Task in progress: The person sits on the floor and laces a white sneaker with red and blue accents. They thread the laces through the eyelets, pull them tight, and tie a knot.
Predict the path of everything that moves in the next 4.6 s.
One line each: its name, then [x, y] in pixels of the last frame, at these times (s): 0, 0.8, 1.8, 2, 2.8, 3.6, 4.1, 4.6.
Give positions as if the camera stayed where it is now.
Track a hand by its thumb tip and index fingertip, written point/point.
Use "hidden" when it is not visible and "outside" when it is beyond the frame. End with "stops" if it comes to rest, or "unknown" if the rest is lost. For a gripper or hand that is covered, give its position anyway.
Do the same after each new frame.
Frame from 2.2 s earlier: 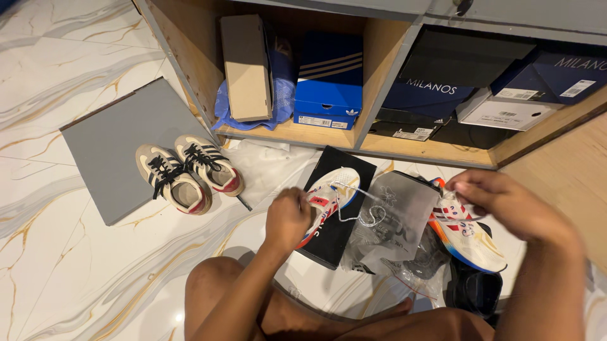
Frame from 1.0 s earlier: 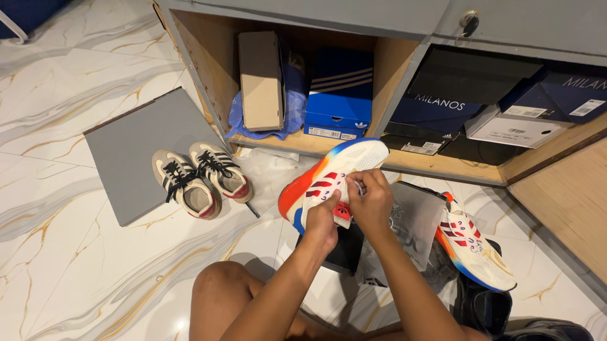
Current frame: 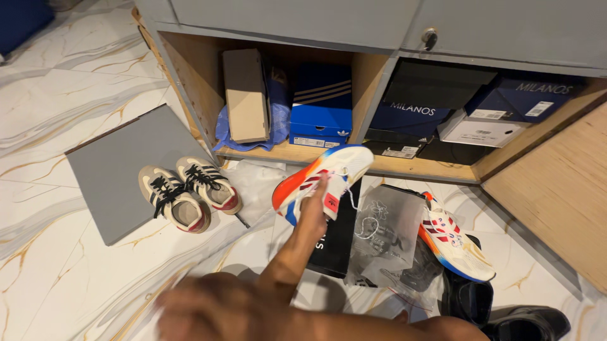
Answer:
white sneaker with red and blue accents: [322, 182] [323, 196] [312, 195] [316, 185] [325, 182] [309, 203] stops
white speckled shoelace: [360, 214] [341, 211] [335, 190] [337, 191] [397, 126] [354, 112] [397, 84] [369, 101]
left hand: [325, 178]/[329, 176] [333, 187]/[334, 190] [339, 202]/[332, 199] [327, 188]/[322, 187] [336, 171]/[330, 176] [385, 68]/[392, 73] [354, 12]/[362, 1] [360, 44]/[380, 41]
right hand: [237, 239]/[233, 229] [369, 230]/[368, 228] [345, 199]/[344, 199] [339, 201]/[340, 203] [462, 77]/[457, 77] [410, 28]/[409, 24] outside [376, 48]/[382, 42]

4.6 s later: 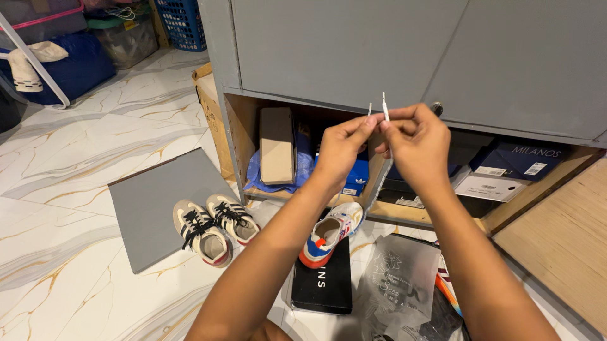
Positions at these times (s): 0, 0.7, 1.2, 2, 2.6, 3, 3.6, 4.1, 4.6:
white sneaker with red and blue accents: [332, 233] [332, 233] [332, 233] [334, 228] [336, 226] [329, 228] [329, 231] [335, 230] [334, 220]
white speckled shoelace: [379, 156] [341, 191] [344, 194] [379, 130] [361, 119] [358, 122] [374, 153] [393, 167] [368, 153]
left hand: [373, 118]/[386, 116] [374, 123]/[376, 116] [380, 134]/[378, 128] [330, 206]/[329, 207] [326, 199]/[321, 201] [324, 210]/[321, 204] [352, 208]/[351, 205] [339, 216]/[344, 205] [372, 153]/[378, 149]
right hand: [384, 121]/[388, 117] [378, 122]/[381, 107] [381, 114]/[380, 109] [421, 70]/[417, 76] [409, 59]/[409, 59] [392, 60]/[391, 69] [401, 94]/[400, 100] [415, 118]/[415, 119] [376, 136]/[374, 127]

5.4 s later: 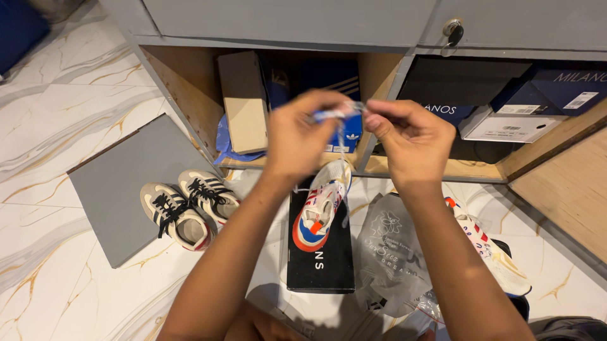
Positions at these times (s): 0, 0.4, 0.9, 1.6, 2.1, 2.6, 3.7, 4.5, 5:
white sneaker with red and blue accents: [322, 206] [322, 206] [327, 202] [328, 202] [326, 203] [327, 202] [336, 193] [319, 280] [323, 298]
white speckled shoelace: [341, 133] [319, 184] [336, 185] [338, 186] [330, 184] [329, 189] [299, 161] [291, 199] [476, 90]
left hand: [334, 114]/[341, 97] [313, 150]/[324, 144] [333, 184]/[335, 179] [337, 185]/[338, 181] [335, 188]/[334, 182] [333, 191]/[329, 188] [263, 98]/[272, 97] [309, 50]/[315, 31] outside
right hand: [374, 120]/[378, 107] [352, 191]/[348, 190] [343, 193]/[342, 189] [341, 193]/[341, 191] [339, 193]/[343, 192] [339, 193]/[341, 190] [376, 146]/[374, 147] outside/[445, 7] unknown

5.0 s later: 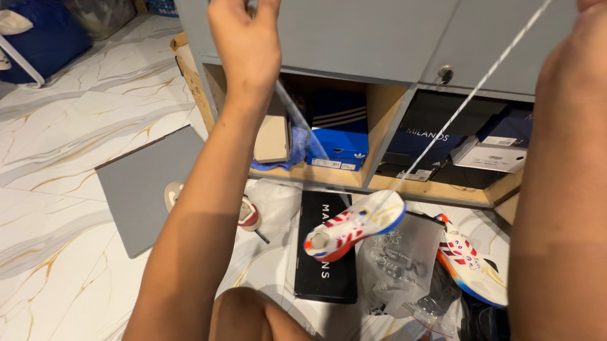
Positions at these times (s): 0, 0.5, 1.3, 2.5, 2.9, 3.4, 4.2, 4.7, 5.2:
white sneaker with red and blue accents: [356, 224] [338, 203] [321, 208] [333, 191] stops
white speckled shoelace: [455, 116] [430, 106] [370, 216] [331, 199] [328, 186] [328, 191] [318, 211] [323, 216] [397, 159]
black Marquins shoebox: [325, 247] [325, 247] [325, 247] [319, 256] [329, 239] [333, 234] [337, 206] stops
left hand: outside outside/[297, 6] [315, 191]/[316, 177] [320, 229]/[295, 226] [314, 238]/[303, 225] [314, 233]/[309, 223] [313, 212]/[306, 203] [314, 188]/[320, 187] [375, 107]/[376, 79]

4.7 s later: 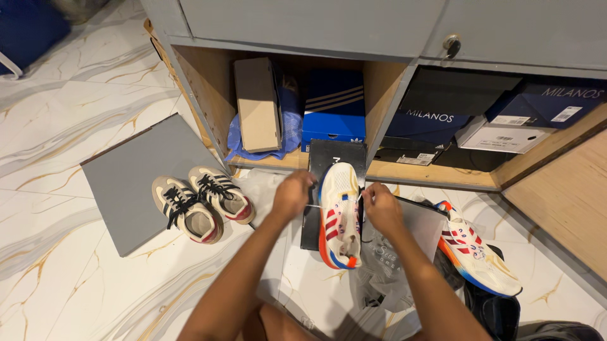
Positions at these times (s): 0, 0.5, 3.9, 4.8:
white sneaker with red and blue accents: [340, 215] [340, 215] [355, 202] [342, 203]
white speckled shoelace: [318, 206] [396, 146] hidden [345, 228]
left hand: [307, 177]/[313, 175] [369, 84]/[369, 48] [334, 219]/[338, 194] [331, 199]/[333, 194]
right hand: [366, 194]/[366, 193] [423, 75]/[430, 37] unknown

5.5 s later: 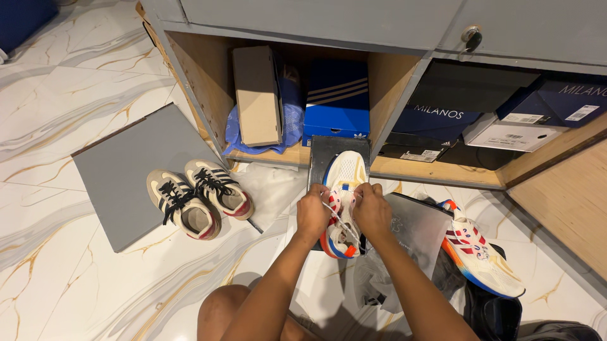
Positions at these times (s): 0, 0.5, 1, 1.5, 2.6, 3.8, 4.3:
white sneaker with red and blue accents: [342, 204] [341, 201] [341, 199] [343, 203] [349, 223] stops
white speckled shoelace: [340, 221] [340, 193] [340, 226] [351, 238] [466, 253] [479, 138] [435, 195]
left hand: [327, 192]/[325, 191] [340, 234]/[327, 203] [326, 214]/[323, 211] [329, 209]/[322, 203] [431, 237]/[448, 235] [409, 131]/[413, 114] [244, 132]/[245, 119]
right hand: [358, 197]/[359, 192] [344, 229]/[352, 202] [355, 220]/[359, 203] [385, 214]/[380, 195] outside/[568, 176] outside outside

